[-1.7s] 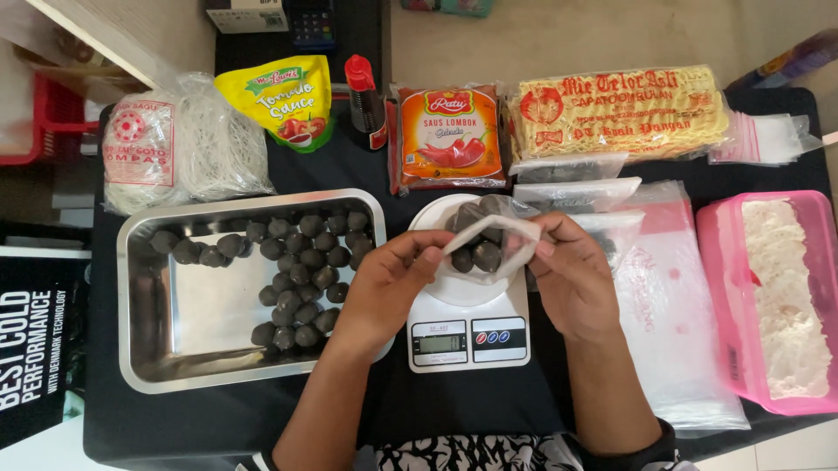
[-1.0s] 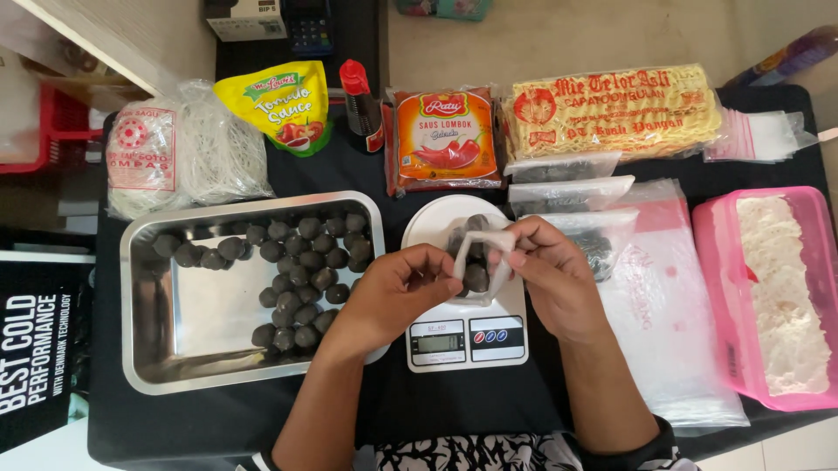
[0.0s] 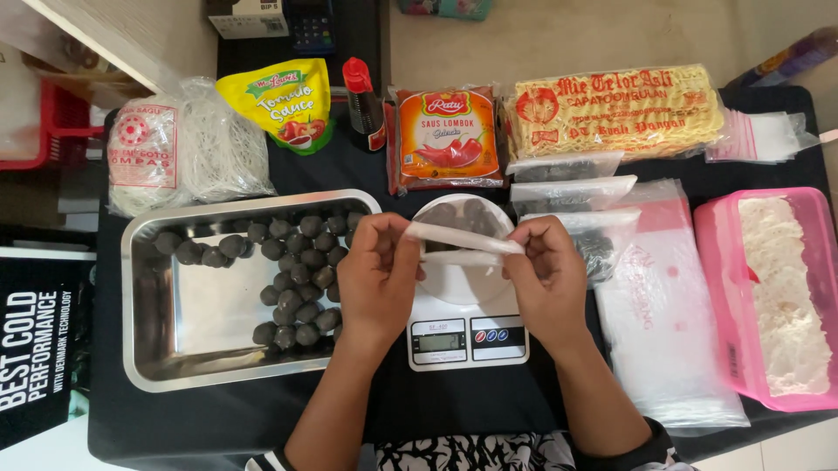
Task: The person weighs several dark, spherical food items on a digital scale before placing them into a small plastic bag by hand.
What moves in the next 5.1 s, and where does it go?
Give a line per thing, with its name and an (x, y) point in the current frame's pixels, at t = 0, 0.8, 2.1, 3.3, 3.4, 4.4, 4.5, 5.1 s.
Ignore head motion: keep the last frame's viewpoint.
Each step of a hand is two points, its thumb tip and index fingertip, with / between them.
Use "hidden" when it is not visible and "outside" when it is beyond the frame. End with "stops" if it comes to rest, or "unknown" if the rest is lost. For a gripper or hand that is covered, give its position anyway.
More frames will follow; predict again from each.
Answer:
clear plastic bag of dark balls: (462, 233) (488, 239) (471, 240) (477, 256) (462, 246) (471, 265) (469, 265) (451, 259)
left hand: (409, 232)/(407, 228) (440, 260)/(441, 261) (429, 249)/(439, 230) (461, 273)/(458, 248) (452, 271)/(444, 245) (478, 309)/(458, 209) (474, 305)/(450, 204) (464, 297)/(433, 197)
right hand: (507, 250)/(511, 240) (556, 236)/(534, 259) (524, 242)/(519, 231) (567, 239)/(538, 229) (559, 240)/(536, 211) (484, 282)/(487, 220) (480, 294)/(484, 218) (481, 277)/(487, 218)

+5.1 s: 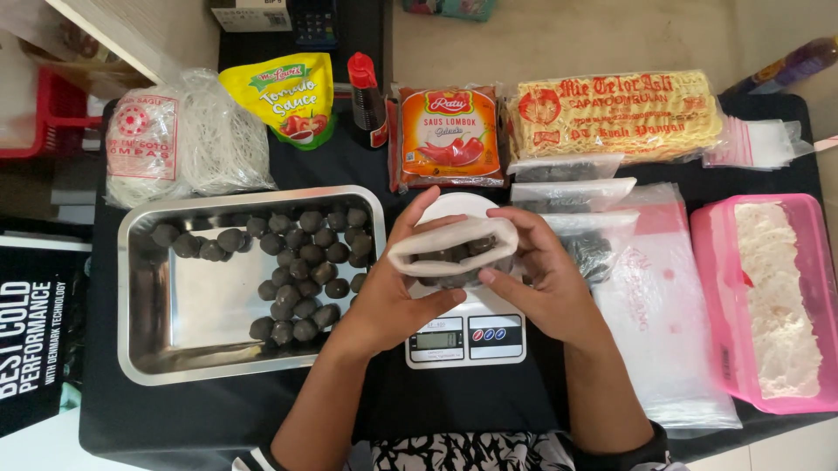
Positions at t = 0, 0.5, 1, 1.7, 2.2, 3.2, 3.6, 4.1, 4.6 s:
clear plastic bag of dark balls: (453, 256) (460, 250) (458, 241) (454, 256) (452, 264) (458, 264) (456, 243) (475, 253) (471, 246)
left hand: (466, 294)/(436, 194) (456, 274)/(444, 199) (458, 271)/(444, 218) (449, 257)/(443, 218) (421, 224)/(437, 236) (420, 234)/(430, 210) (439, 254)/(430, 213) (459, 269)/(447, 234) (434, 240)/(432, 216)
right hand: (482, 275)/(489, 216) (478, 272)/(485, 221) (475, 275)/(492, 227) (474, 263)/(476, 229) (498, 232)/(487, 236) (506, 226)/(492, 237) (499, 238)/(490, 235) (505, 249)/(503, 238) (518, 241)/(511, 227)

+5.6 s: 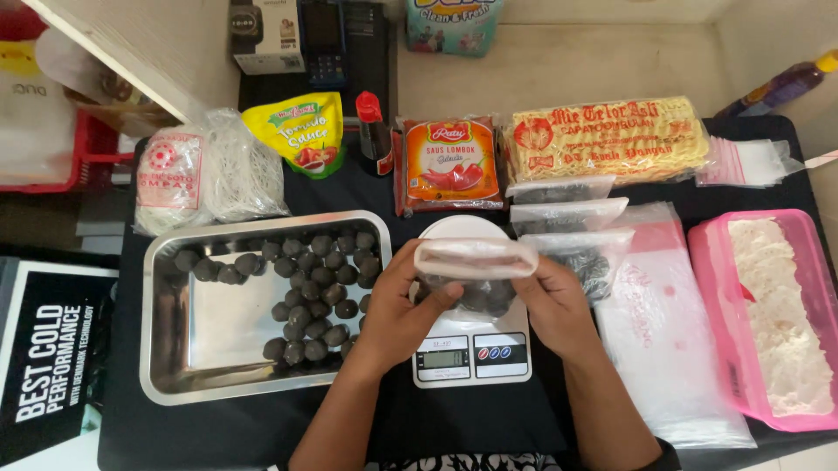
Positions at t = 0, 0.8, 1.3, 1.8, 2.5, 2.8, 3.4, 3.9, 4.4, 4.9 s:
clear plastic bag of dark balls: (474, 273) (474, 260) (474, 256) (472, 256) (465, 270) (465, 273) (458, 271) (457, 269) (462, 267) (468, 272)
left hand: (456, 280)/(456, 251) (430, 261)/(435, 244) (421, 262)/(428, 243) (440, 266)/(448, 250) (445, 331)/(451, 321) (451, 332)/(449, 325) (456, 324)/(454, 326) (453, 323)/(453, 322) (450, 325)/(450, 324) (442, 311)/(441, 318)
right hand: (519, 267)/(494, 267) (503, 259)/(492, 245) (521, 269)/(521, 239) (522, 258)/(513, 243) (515, 324)/(505, 298) (514, 321)/(505, 306) (474, 296)/(474, 265) (474, 310)/(469, 285) (465, 294)/(464, 263) (488, 326)/(482, 312)

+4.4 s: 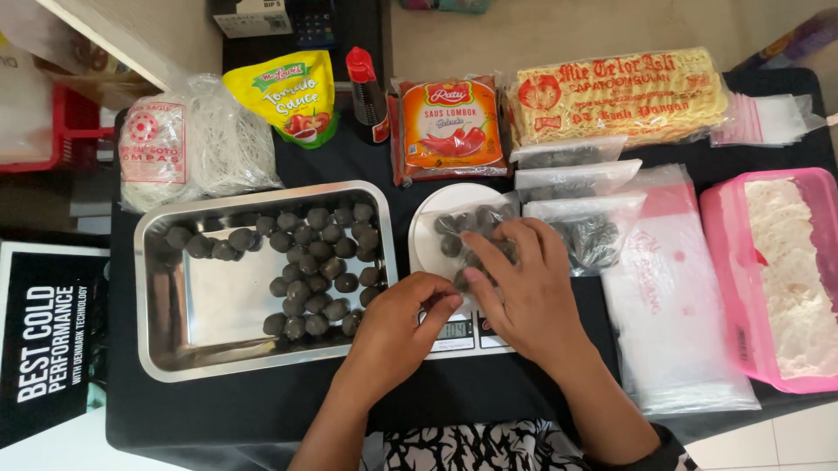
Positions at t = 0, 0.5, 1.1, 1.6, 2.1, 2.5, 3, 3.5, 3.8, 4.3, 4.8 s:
clear plastic bag of dark balls: (466, 241) (473, 246) (471, 245) (471, 239) (474, 241) (475, 243) (492, 271) (484, 269) (478, 267) (484, 236) (479, 256)
left hand: (455, 301)/(455, 299) (447, 287)/(445, 294) (453, 295)/(455, 305) (453, 291)/(454, 301) (457, 287)/(463, 275) (457, 294)/(452, 288) (439, 276)/(457, 253) (467, 274)/(454, 256) (425, 269)/(424, 253) (427, 247)/(419, 236) (443, 292)/(438, 294)
right hand: (470, 268)/(469, 236) (494, 301)/(488, 286) (492, 303)/(482, 287) (495, 290)/(488, 273) (507, 294)/(500, 283) (513, 302)/(516, 294) (548, 264)/(530, 238) (518, 269)/(511, 255) (529, 265)/(548, 255) (546, 230)/(555, 209) (537, 280)/(534, 268)

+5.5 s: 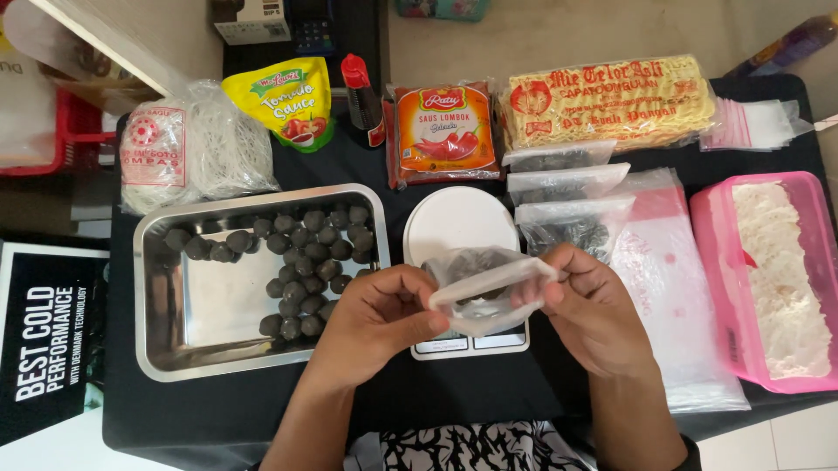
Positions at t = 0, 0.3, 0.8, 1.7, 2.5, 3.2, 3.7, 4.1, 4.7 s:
clear plastic bag of dark balls: (484, 287) (483, 287) (480, 272) (465, 251) (462, 260) (464, 261) (465, 261) (466, 263) (474, 276)
left hand: (448, 322)/(435, 312) (444, 302)/(417, 314) (424, 290)/(432, 263) (440, 312)/(442, 312) (445, 331)/(443, 324) (436, 311)/(431, 306) (441, 319)/(438, 305) (440, 319)/(430, 315) (453, 322)/(446, 267)
right hand: (548, 289)/(544, 287) (535, 291)/(555, 292) (536, 269)/(554, 276) (525, 313)/(522, 305) (526, 312)/(518, 303) (535, 307)/(532, 305) (529, 308)/(544, 298) (519, 318)/(540, 316) (531, 321)/(525, 308)

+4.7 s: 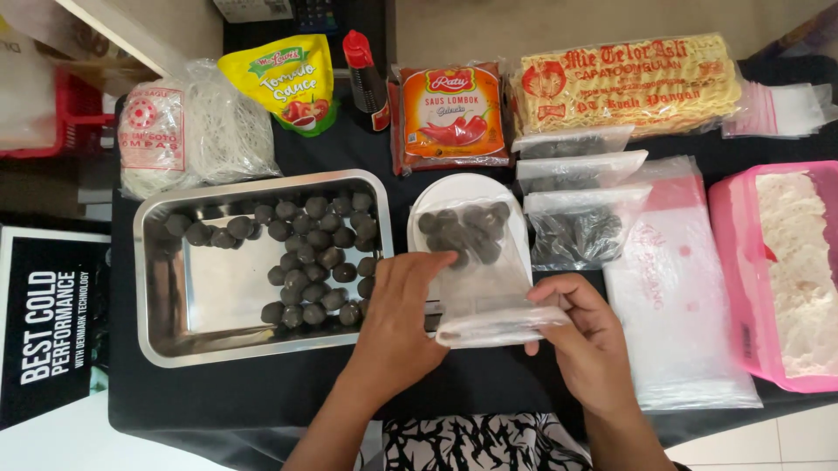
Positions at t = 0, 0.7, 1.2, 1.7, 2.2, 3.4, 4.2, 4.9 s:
clear plastic bag of dark balls: (479, 267) (497, 325) (494, 299) (466, 227) (458, 233) (470, 232) stops
left hand: (456, 314)/(451, 258) (488, 312)/(482, 252) (460, 276)/(463, 263) (444, 276)/(438, 234) (401, 281)/(412, 239) (453, 317)/(453, 317) (448, 319)/(442, 312) (453, 323)/(447, 318)
right hand: (538, 315)/(532, 301) (561, 364)/(580, 364) (566, 335)/(576, 331) (534, 288)/(542, 278) (518, 304)/(519, 297) (527, 311)/(531, 296) (509, 323)/(515, 314) (503, 327)/(510, 316)

